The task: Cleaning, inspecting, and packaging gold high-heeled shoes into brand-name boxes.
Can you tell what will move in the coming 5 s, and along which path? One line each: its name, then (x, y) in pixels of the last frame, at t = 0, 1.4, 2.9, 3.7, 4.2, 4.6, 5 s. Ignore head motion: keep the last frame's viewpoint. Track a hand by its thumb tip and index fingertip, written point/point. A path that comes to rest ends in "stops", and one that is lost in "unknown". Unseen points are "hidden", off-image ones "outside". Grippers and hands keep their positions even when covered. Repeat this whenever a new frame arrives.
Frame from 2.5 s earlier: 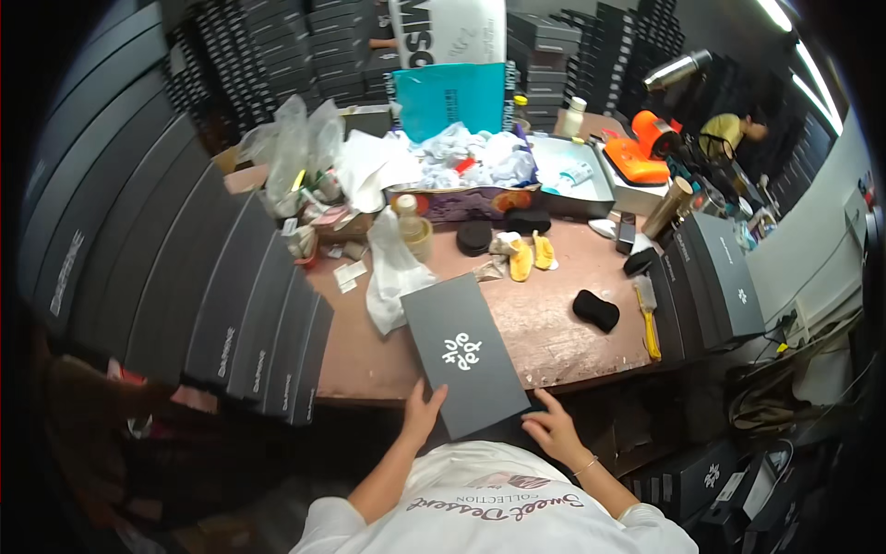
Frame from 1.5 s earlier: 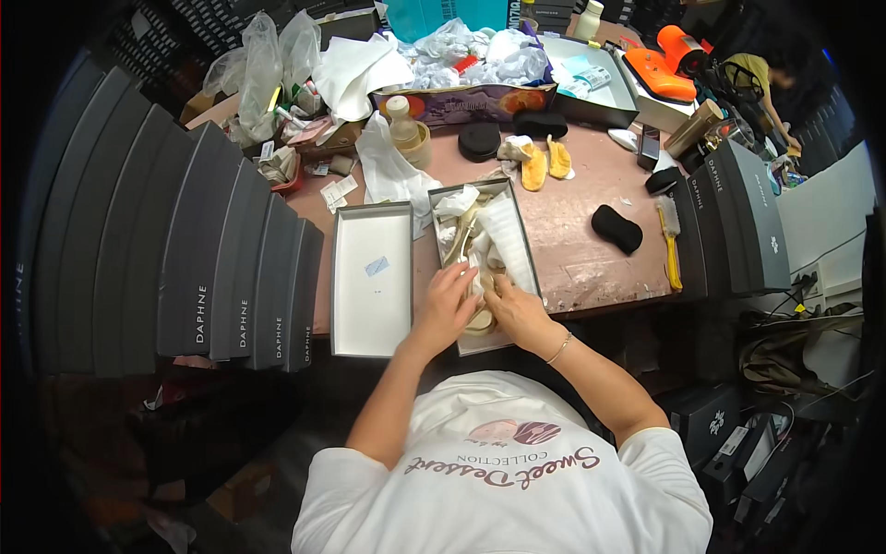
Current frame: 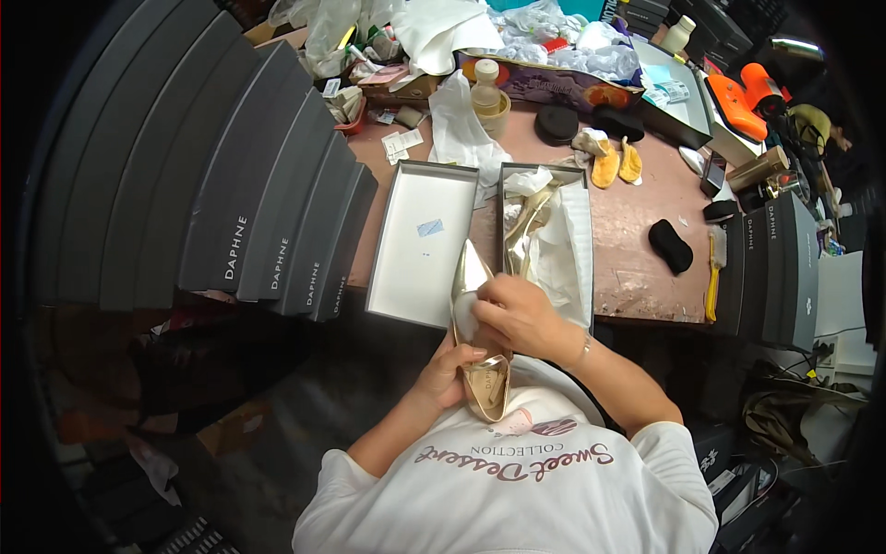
gold high-heeled shoe: (479, 332) (500, 334) (491, 325) (474, 314) (491, 317) stops
white shoe toe insert: (467, 313) (498, 312) (491, 306) hidden hidden hidden hidden
left hand: (478, 348)/(491, 311) (508, 361)/(483, 297) (489, 343)/(485, 299) (474, 327)/(472, 295) (486, 330)/(481, 289) stops
right hand: (487, 312)/(483, 303) (517, 342)/(507, 314) (517, 313)/(503, 286) (521, 215)/(522, 210) (501, 306)/(500, 291) stops

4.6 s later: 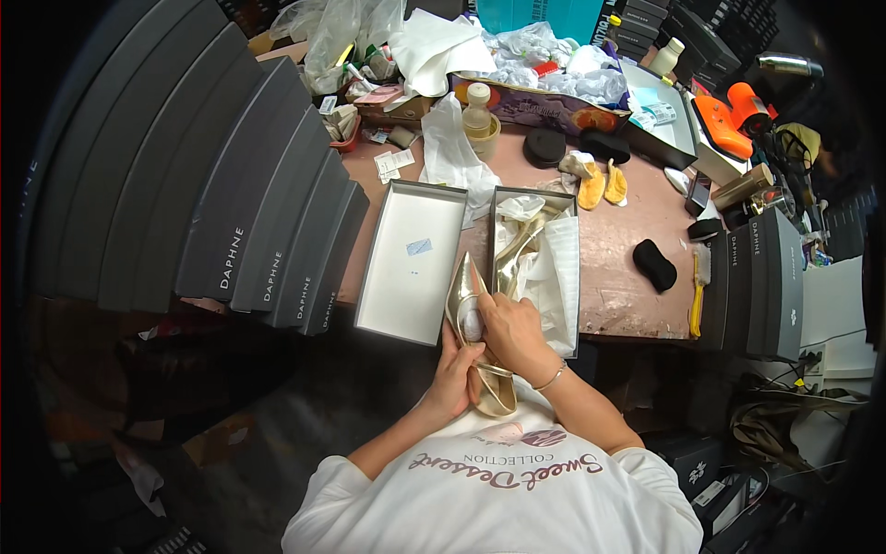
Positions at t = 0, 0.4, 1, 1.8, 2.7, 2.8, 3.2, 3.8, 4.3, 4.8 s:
gold high-heeled shoe: (478, 337) (477, 335) (400, 262) (409, 254) stops
gold high-heeled shoe: (515, 252) (515, 252) (522, 266) (500, 309) (506, 336) (503, 334) (502, 333) (518, 333) (494, 336) (475, 341)
white shoe toe insert: hidden hidden hidden (473, 281) (479, 312) (481, 314) (504, 322) (490, 318) (479, 314) (489, 320)
white product tag with green mark: hidden hidden hidden (496, 351) (495, 384) (493, 386) (502, 386) (517, 384) (489, 395) (491, 385)
left hand: (479, 346)/(463, 305) (475, 345)/(469, 308) (397, 259)/(376, 227) (455, 298)/(475, 292) (465, 330)/(475, 316) (460, 326)/(481, 321) (472, 330)/(486, 316) (491, 338)/(490, 314) (473, 344)/(482, 322) (465, 326)/(483, 316)
right hand: (486, 328)/(488, 315) (483, 325)/(484, 312) (522, 251)/(513, 235) (484, 302)/(484, 276) (486, 334)/(489, 319) (488, 338)/(488, 323) (529, 338)/(516, 310) (492, 331)/(498, 324) (535, 236)/(540, 225) (500, 330)/(497, 290)

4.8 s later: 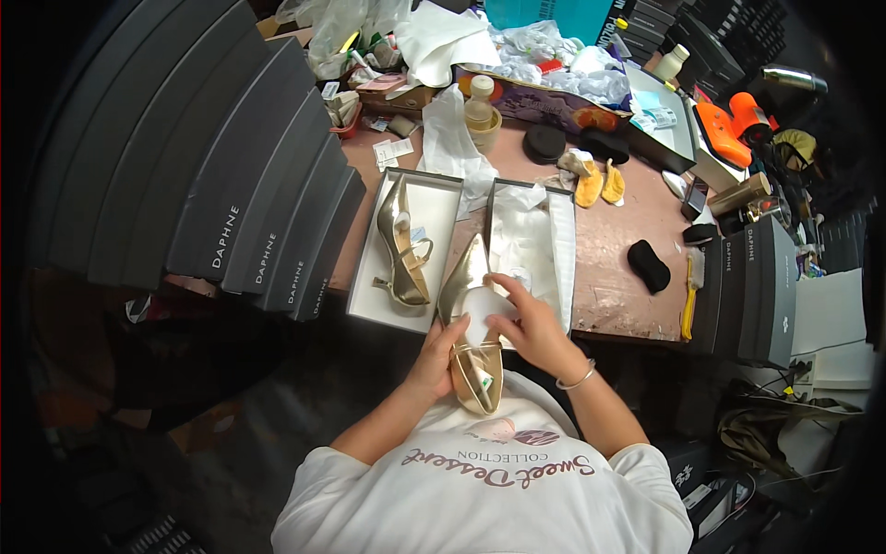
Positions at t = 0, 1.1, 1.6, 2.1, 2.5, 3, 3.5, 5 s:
gold high-heeled shoe: (472, 327) (447, 311) (470, 323) (488, 337) (508, 250) (472, 253) (513, 298) (500, 354)
white shoe toe insert: (483, 310) (499, 362) hidden hidden hidden hidden hidden hidden
small crumpled paper wad: (522, 283) (522, 283) (525, 266) (492, 302) (521, 234) (478, 230) hidden hidden
white product tag with green mark: (482, 377) hidden (479, 374) (495, 389) (543, 330) (517, 300) stops
yellow and beige polishing cloth: (574, 162) (574, 162) (574, 162) (574, 162) (574, 162) (574, 162) (574, 162) (516, 299)
left hand: (459, 315)/(477, 306) (450, 320)/(438, 295) (478, 342)/(460, 298) (484, 352)/(480, 311) (512, 273)/(499, 228) (477, 265)/(463, 230) (476, 258)/(498, 257) (484, 301)/(510, 292)
right hand: (494, 321)/(493, 280) (508, 342)/(510, 331) (522, 275)/(529, 261) (497, 312)/(499, 280) (529, 335)/(522, 306) (546, 290)/(560, 262) (529, 334)/(509, 305) (525, 328)/(523, 302)

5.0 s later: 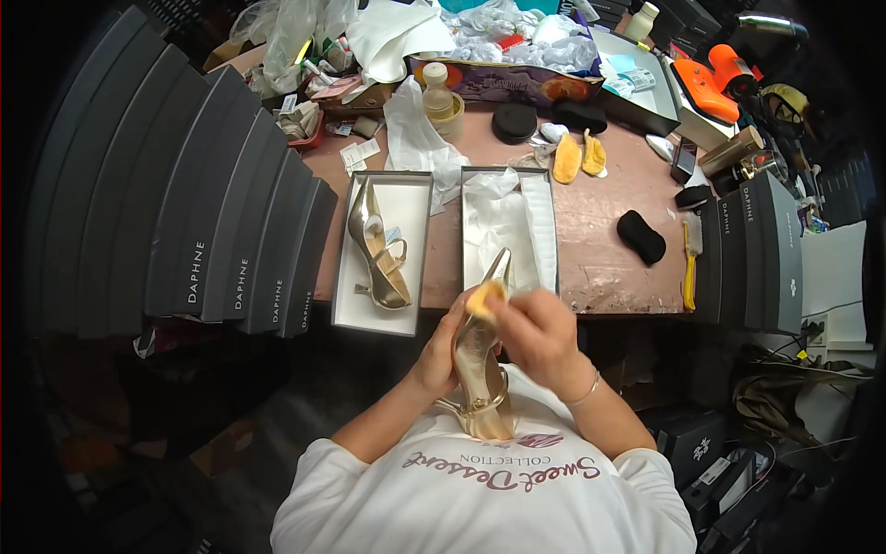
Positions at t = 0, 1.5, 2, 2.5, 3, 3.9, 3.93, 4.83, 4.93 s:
gold high-heeled shoe: (482, 353) (472, 355) (480, 345) (433, 365) (397, 329) (402, 315) (403, 315) (444, 279) (453, 283)
yellow and beige polishing cloth: (486, 298) (486, 288) (531, 223) (484, 309) (515, 329) (477, 347) (476, 347) (526, 305) (533, 300)
left hand: (457, 301)/(487, 287) (434, 307)/(479, 305) (448, 293)/(498, 295) (368, 387)/(416, 322) (382, 301)/(426, 296) (407, 296)/(464, 275) (409, 293)/(465, 274) (451, 262)/(476, 247) (463, 262)/(486, 254)
right hand: (502, 326)/(493, 300) (494, 318)/(490, 298) (533, 232)/(531, 213) (490, 306)/(480, 320) (524, 319)/(511, 318) (484, 363)/(478, 337) (484, 365)/(478, 339) (527, 322)/(529, 306) (532, 319)/(533, 301)

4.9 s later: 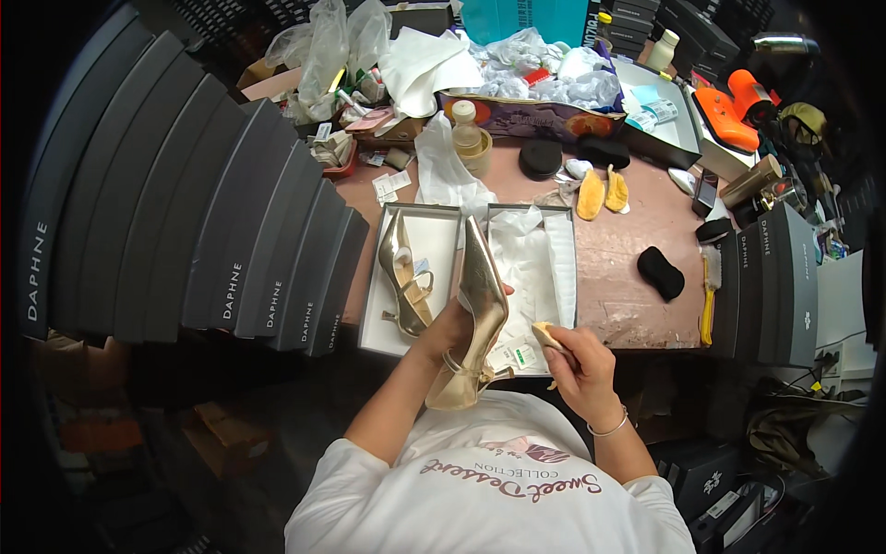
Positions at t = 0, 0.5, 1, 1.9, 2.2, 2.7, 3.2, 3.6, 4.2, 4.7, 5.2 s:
gold high-heeled shoe: (473, 316) (485, 375) (481, 379) (484, 382) (487, 386) (484, 392) (483, 386) (483, 377) (494, 327) (491, 323) (501, 321)
yellow and beige polishing cloth: (547, 335) (525, 303) (533, 328) (536, 322) (537, 356) (500, 369) (500, 406) (540, 318) (577, 319) (590, 293) (587, 210)
left hand: (483, 296)/(506, 288) (507, 370)/(519, 349) (506, 376)/(516, 357) (479, 326)/(515, 334) (475, 339)/(509, 348) (470, 341)/(504, 352) (467, 340)/(505, 354) (469, 321)/(497, 331) (478, 270)/(505, 278) (471, 257)/(484, 281) (484, 260)/(507, 268)
right hand: (546, 353)/(547, 336) (530, 332)/(520, 312) (525, 357)/(518, 343) (536, 328)/(524, 308) (540, 369)/(538, 352) (502, 396)/(497, 372) (506, 413)/(496, 394) (533, 350)/(533, 327) (567, 329)/(567, 313) (583, 303)/(584, 290) (585, 224)/(592, 210)

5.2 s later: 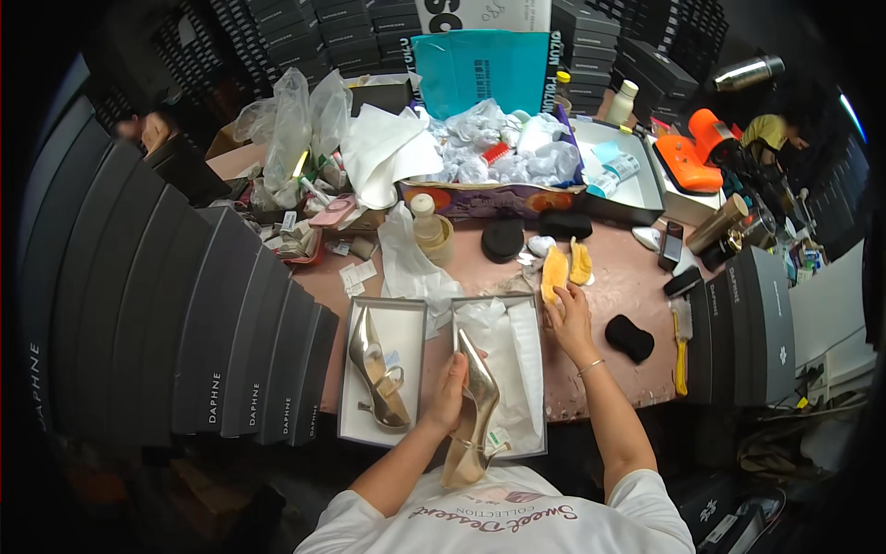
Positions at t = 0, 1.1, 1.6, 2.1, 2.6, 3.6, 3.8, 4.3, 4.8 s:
gold high-heeled shoe: (473, 409) (513, 401) (517, 402) (513, 404) (508, 403) (489, 414) (497, 399) (494, 383) (515, 325)
white tissue paper sheet: (413, 266) (413, 266) (413, 266) (413, 266) (411, 247) (388, 275) (420, 258) stops
left hand: (453, 354)/(477, 356) (536, 371)/(534, 355) (537, 375)/(540, 358) (534, 376)/(537, 359) (534, 374)/(532, 354) (509, 369)/(511, 363) (512, 355)/(511, 342) (497, 357)/(484, 334) (502, 274)/(495, 253)
right hand: (552, 302)/(559, 287) (370, 225)/(350, 200) (378, 168)/(381, 168) (370, 167)/(374, 164) (399, 277)/(398, 271) (411, 311)/(404, 295) (518, 352)/(518, 339) (558, 336)/(558, 321) (551, 176)/(545, 148)

